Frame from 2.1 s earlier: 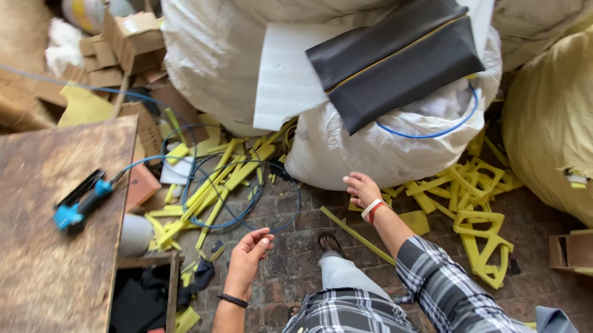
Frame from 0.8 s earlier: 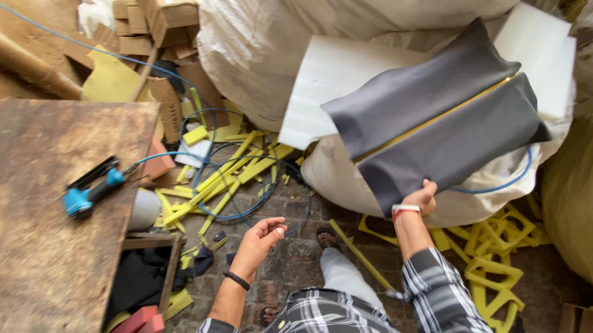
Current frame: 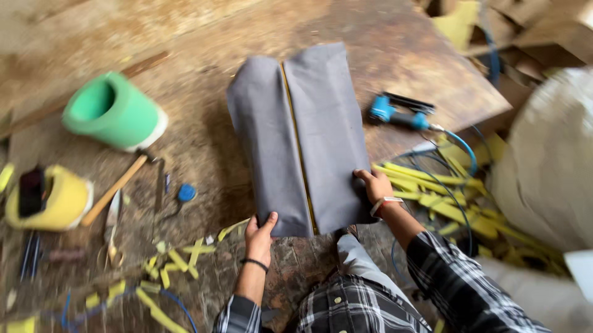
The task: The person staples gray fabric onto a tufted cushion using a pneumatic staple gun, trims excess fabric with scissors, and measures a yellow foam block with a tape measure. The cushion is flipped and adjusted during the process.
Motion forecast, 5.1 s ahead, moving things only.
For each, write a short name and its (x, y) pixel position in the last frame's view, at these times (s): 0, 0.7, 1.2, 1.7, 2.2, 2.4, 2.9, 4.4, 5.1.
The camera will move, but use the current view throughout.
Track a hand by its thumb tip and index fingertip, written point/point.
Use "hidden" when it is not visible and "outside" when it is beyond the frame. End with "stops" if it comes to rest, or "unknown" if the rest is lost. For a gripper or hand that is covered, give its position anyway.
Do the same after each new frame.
gray fabric cover with yellow piping: (298, 143) (281, 106) (270, 101) (352, 39) (390, 66) (386, 66) (382, 100) stops
yellow foam block: hidden (316, 180) (316, 180) (295, 141) (292, 143) (288, 144) (287, 141) (285, 132) (285, 132)
round blue and white tape measure: (186, 192) (186, 192) (186, 192) (186, 192) (186, 192) (186, 192) (186, 192) (186, 192) (198, 201)
left hand: (275, 211)/(272, 208) (244, 152)/(242, 142) (314, 170)/(316, 156) (310, 194)/(302, 180) (286, 219)/(299, 189) (288, 222)/(287, 191) (281, 226)/(266, 199) (270, 218)/(254, 203) (227, 210)/(217, 197)
right hand: (359, 172)/(359, 174) (346, 102)/(340, 100) (306, 135)/(297, 156) (387, 56)/(385, 42) (384, 114)/(394, 92) (384, 126)/(404, 95) (350, 190)/(347, 157) (342, 169)/(337, 149) (222, 188)/(218, 180)

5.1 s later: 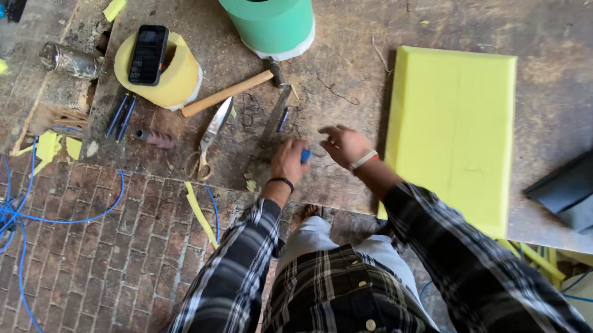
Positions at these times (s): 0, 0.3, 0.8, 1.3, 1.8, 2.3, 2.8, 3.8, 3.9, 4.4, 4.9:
round blue and white tape measure: (304, 155) (275, 176) (285, 175) (320, 228) (413, 291) (384, 250) (416, 232) (417, 239) (412, 245) (419, 265) (365, 216)
blue pen: (283, 119) (287, 130) (334, 173) (385, 217) (445, 268) (411, 249) (442, 243) (444, 244) (442, 249) (455, 262) (505, 236)
left hand: (310, 163)/(307, 144) (285, 189)/(284, 175) (284, 171)/(298, 166) (304, 196)/(313, 193) (381, 232)/(398, 224) (372, 214)/(365, 195) (352, 169)/(352, 163) (251, 214)/(242, 213) (305, 208)/(284, 213) (405, 252)/(389, 236) (351, 194)/(347, 185)
right hand: (323, 144)/(321, 132) (299, 130)/(284, 124) (314, 181)/(315, 168) (463, 275)/(459, 270) (398, 244)/(390, 226) (367, 244)/(367, 217) (407, 224)/(404, 215) (398, 239)/(405, 211) (391, 243)/(402, 212) (407, 247)/(403, 233) (467, 209)/(475, 203)

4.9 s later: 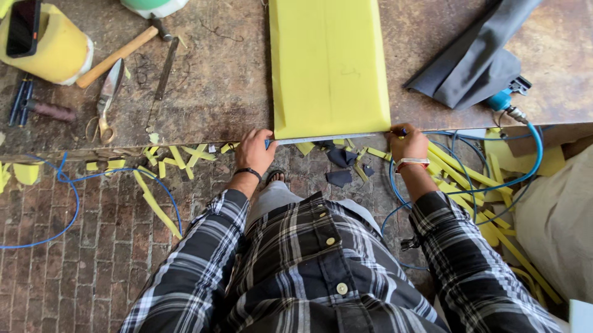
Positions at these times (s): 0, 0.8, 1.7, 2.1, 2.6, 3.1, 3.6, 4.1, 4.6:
blue pen: (400, 133) (405, 134) (407, 132) (384, 135) (354, 133) (353, 133) (352, 132) (381, 127) (412, 122)
right hand: (383, 130)/(389, 123) (390, 127)/(394, 122) (388, 133)/(394, 125) (379, 122)/(362, 129) (339, 132)/(340, 129) (338, 131)/(339, 128) (337, 129)/(339, 127) (384, 117)/(378, 108) (389, 126)/(399, 113)

